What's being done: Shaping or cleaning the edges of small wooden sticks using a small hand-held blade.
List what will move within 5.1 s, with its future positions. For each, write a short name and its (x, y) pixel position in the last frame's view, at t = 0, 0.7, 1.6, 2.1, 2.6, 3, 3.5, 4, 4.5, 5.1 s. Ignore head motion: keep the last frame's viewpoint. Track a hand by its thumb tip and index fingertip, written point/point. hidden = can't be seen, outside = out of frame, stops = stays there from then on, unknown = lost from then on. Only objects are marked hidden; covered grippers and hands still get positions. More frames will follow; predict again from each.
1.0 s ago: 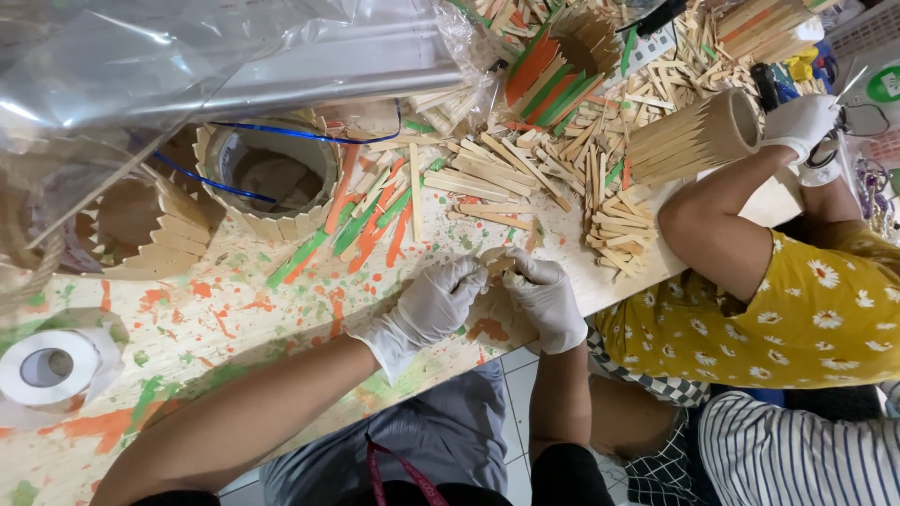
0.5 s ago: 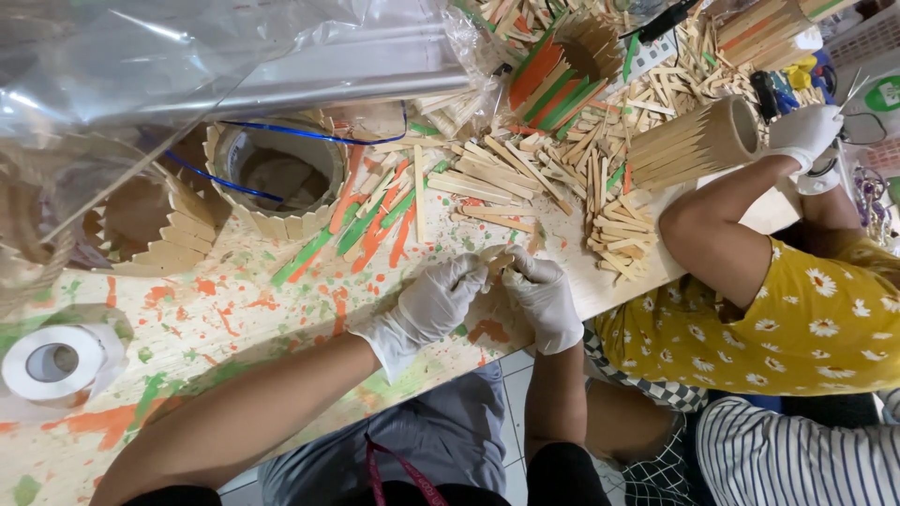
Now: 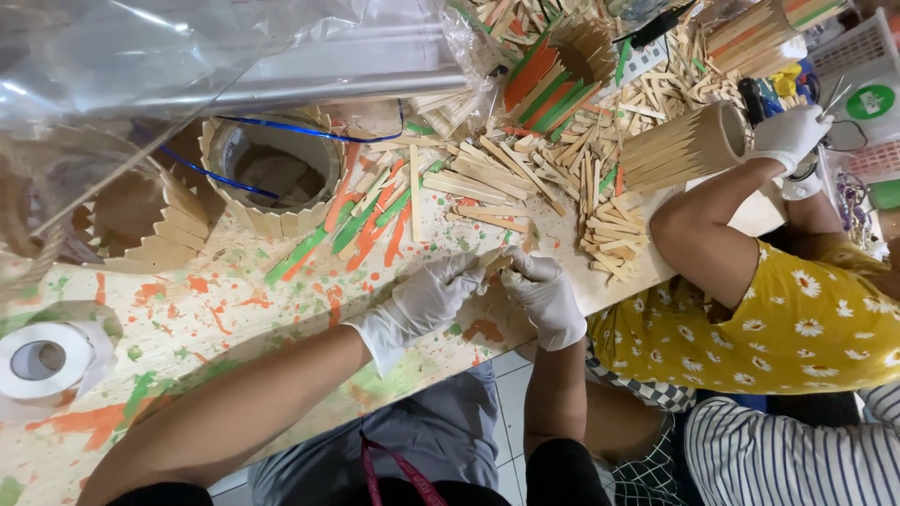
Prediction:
small hand-held blade: (510, 268) (516, 274) (570, 291) (530, 277) stops
left hand: (488, 273)/(495, 267) (483, 274)/(495, 261) (462, 229)/(461, 227) (479, 253)/(484, 244) (496, 255)/(504, 249) (495, 258)/(501, 252) (514, 267)/(515, 259) (507, 274)/(505, 264) (504, 272)/(507, 263) (500, 274)/(504, 256)
right hand: (489, 272)/(494, 244) (501, 280)/(502, 256) (518, 252)/(518, 219) (514, 266)/(523, 233) (502, 265)/(509, 246) (505, 264)/(517, 230) (500, 272)/(515, 235) (490, 272)/(495, 249) (501, 269)/(504, 247) (502, 266)/(507, 255)

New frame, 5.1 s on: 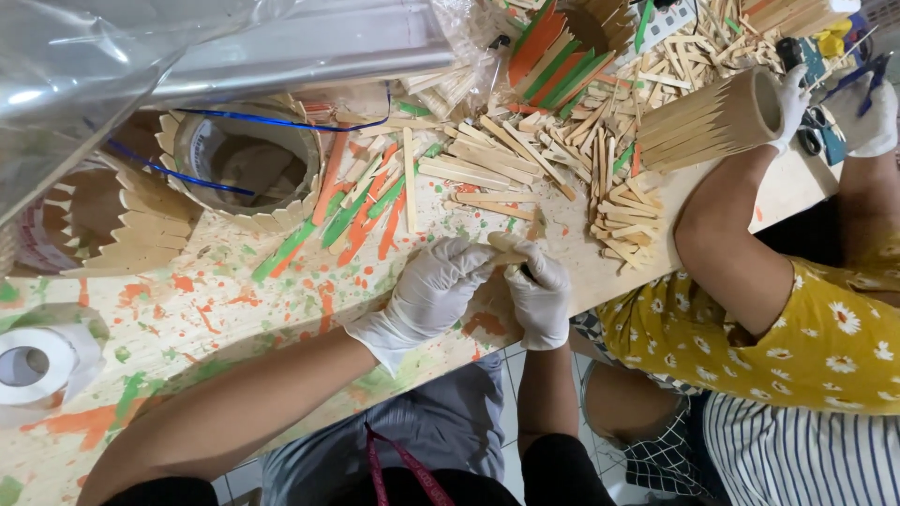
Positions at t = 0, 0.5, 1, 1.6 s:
small wooden craft stick: (501, 259) (500, 259) (500, 262) (475, 221)
small hand-held blade: (525, 270) (524, 270) (524, 275) (551, 253)
left hand: (498, 267)/(502, 249) (492, 266)/(501, 250) (489, 269)/(503, 249) (461, 236)/(464, 217)
right hand: (500, 260)/(504, 248) (500, 258)/(501, 247) (506, 260)/(507, 232) (541, 232)/(544, 221)

